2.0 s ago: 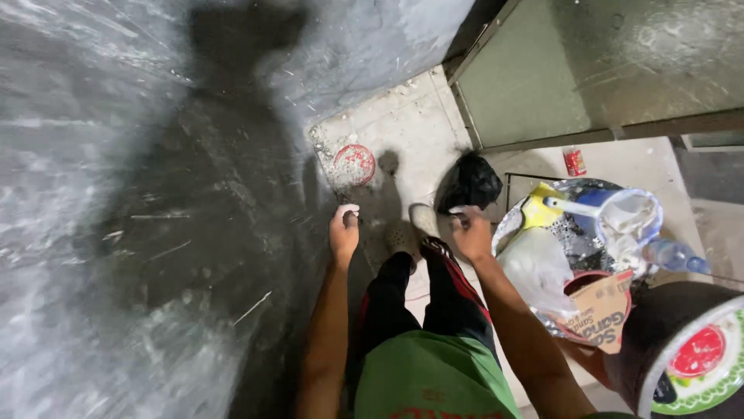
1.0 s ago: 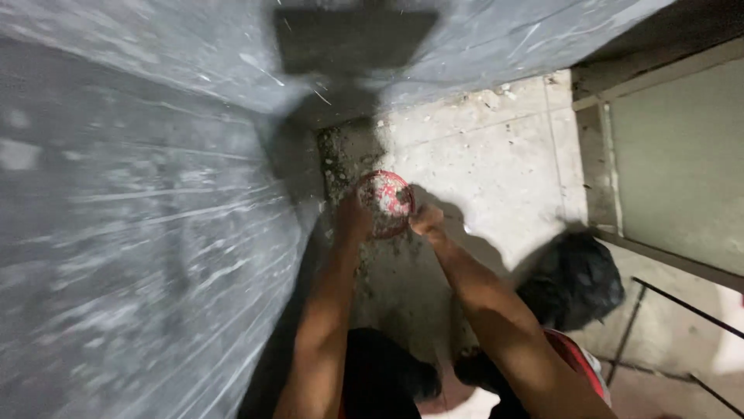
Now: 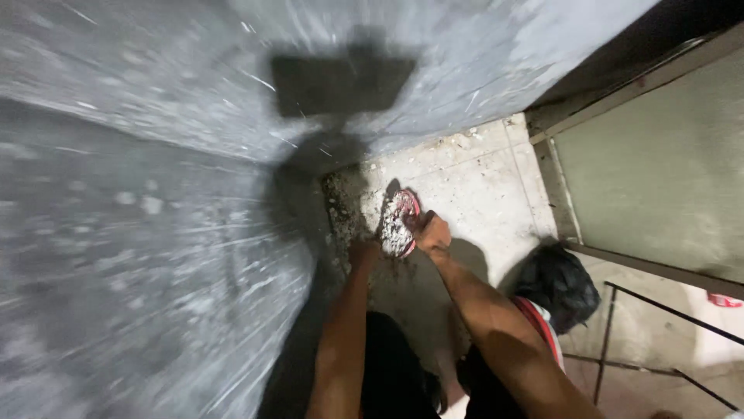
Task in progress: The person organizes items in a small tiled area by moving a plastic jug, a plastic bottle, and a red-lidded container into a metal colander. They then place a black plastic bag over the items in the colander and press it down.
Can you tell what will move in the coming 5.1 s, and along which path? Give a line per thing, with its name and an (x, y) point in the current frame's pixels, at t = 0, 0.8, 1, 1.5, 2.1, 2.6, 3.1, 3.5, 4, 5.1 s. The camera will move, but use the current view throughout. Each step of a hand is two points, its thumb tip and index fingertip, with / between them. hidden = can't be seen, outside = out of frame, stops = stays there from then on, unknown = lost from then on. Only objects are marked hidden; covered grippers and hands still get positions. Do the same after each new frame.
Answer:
red round lid with white residue: (399, 223) (572, 256) (604, 320) outside outside outside outside outside outside outside
left hand: (379, 247)/(362, 234) (480, 221)/(477, 206) (529, 263)/(532, 248) (610, 408)/(603, 401) outside outside outside outside outside outside
right hand: (410, 223)/(421, 226) (608, 286)/(610, 291) (648, 371)/(650, 374) outside outside outside outside outside outside outside

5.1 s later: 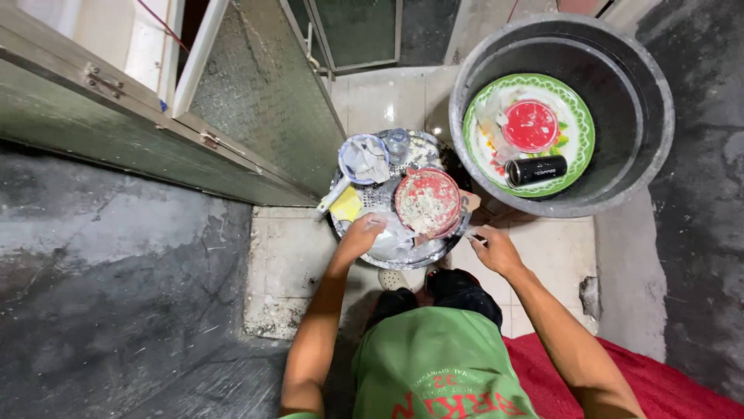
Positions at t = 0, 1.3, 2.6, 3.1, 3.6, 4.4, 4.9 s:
large gray basin with dishes: (561, 115) (561, 115) (583, 113) (606, 99) (648, 78) (712, 63) (711, 59)
left hand: (383, 226)/(384, 225) (410, 201)/(413, 200) (480, 167)/(461, 152) (508, 161)/(488, 146) (559, 155)/(535, 142) (612, 137)/(588, 125) (589, 137)/(565, 128)
right hand: (471, 239)/(469, 232) (500, 199)/(495, 194) (630, 194)/(659, 190) (661, 177)/(690, 172) (712, 137)/(739, 127) outside outside

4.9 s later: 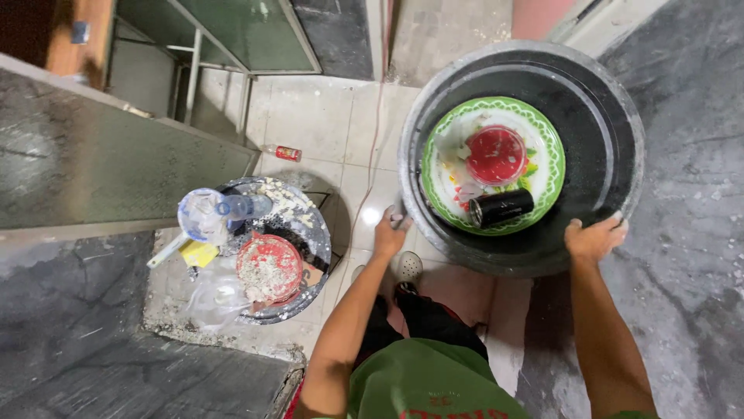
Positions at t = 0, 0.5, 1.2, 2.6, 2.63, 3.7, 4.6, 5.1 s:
large gray basin with dishes: (522, 158) (478, 140) stops
clear bottle with red label: (284, 152) (284, 152) (284, 152) (286, 190) (288, 191) (275, 117) (210, 232) (200, 237)
left hand: (410, 221)/(393, 206) (246, 247)/(245, 239) (224, 231)/(224, 223) (302, 172)/(285, 179) (302, 173)/(286, 180) (262, 151)/(260, 150) (162, 292)/(157, 283) (169, 266)/(169, 251)
right hand: (576, 217)/(624, 208) (384, 182)/(382, 170) (276, 177)/(272, 170) (352, 162)/(354, 160) (352, 161)/(354, 159) (248, 122)/(248, 115) (177, 238)/(174, 226) (168, 256)/(158, 243)

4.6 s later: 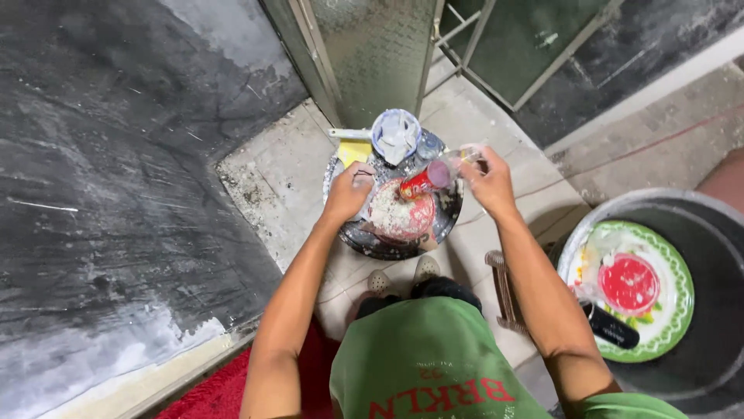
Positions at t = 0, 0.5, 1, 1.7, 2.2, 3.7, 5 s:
clear bottle with red label: (436, 175) (407, 163) (387, 166) (372, 169) stops
black plastic bag: (353, 183) (353, 183) (353, 183) (353, 183) (353, 183) (318, 159) (388, 127)
left hand: (369, 182)/(372, 173) (390, 168)/(398, 158) (326, 153)/(329, 150) (305, 179)/(310, 175) (291, 203)/(293, 201) (292, 157)/(294, 158) (367, 121)/(372, 107)
right hand: (457, 165)/(461, 153) (409, 164)/(411, 147) (388, 167)/(393, 155) (368, 170)/(380, 151) (329, 184)/(330, 167) (445, 175)/(448, 164) (428, 143)/(430, 135)

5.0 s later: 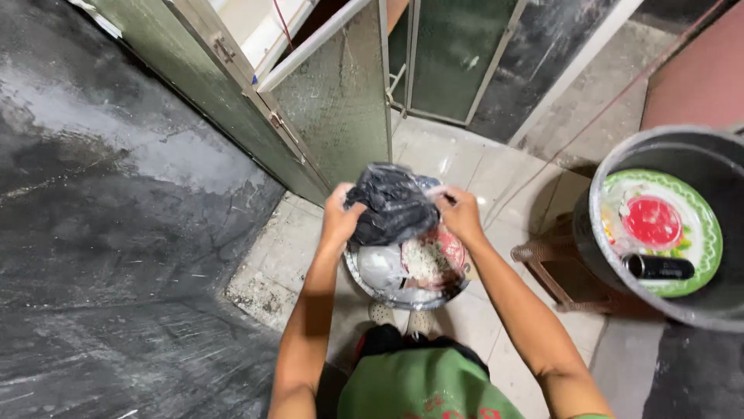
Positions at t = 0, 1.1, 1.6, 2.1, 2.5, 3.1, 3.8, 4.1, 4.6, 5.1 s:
black plastic bag: (392, 205) (424, 244) (463, 235) (470, 206) (476, 201) (443, 248) (427, 256) stops
left hand: (365, 206)/(363, 192) (372, 208)/(371, 203) (403, 216)/(383, 198) (423, 194)/(419, 191) (463, 212)/(460, 205) (397, 266)/(398, 251) (420, 282)/(416, 262) (428, 285)/(416, 267) (431, 291)/(406, 256) (429, 289)/(406, 256)
right hand: (431, 198)/(428, 189) (469, 233)/(468, 229) (468, 226)/(462, 226) (506, 211)/(498, 211) (491, 208)/(483, 202) (474, 235)/(469, 226) (458, 257)/(458, 248) (465, 253)/(459, 235) (454, 274)/(425, 242) (462, 274)/(436, 237)

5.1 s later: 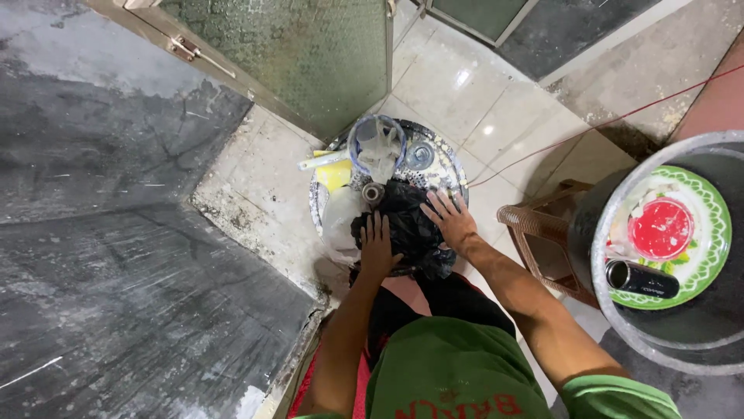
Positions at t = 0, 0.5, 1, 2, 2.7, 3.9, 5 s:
black plastic bag: (406, 223) (406, 219) (414, 221) (408, 225) (406, 226) (409, 225) (417, 233)
left hand: (402, 254)/(385, 215) (426, 250)/(399, 214) (425, 261)/(398, 211) (420, 265)/(398, 209) (420, 261)/(390, 212) (415, 265)/(394, 215) (340, 219)/(340, 212)
right hand: (442, 249)/(423, 203) (438, 251)/(403, 204) (439, 238)/(409, 199) (436, 221)/(402, 202) (431, 257)/(411, 210) (430, 263)/(420, 213) (454, 255)/(455, 248)

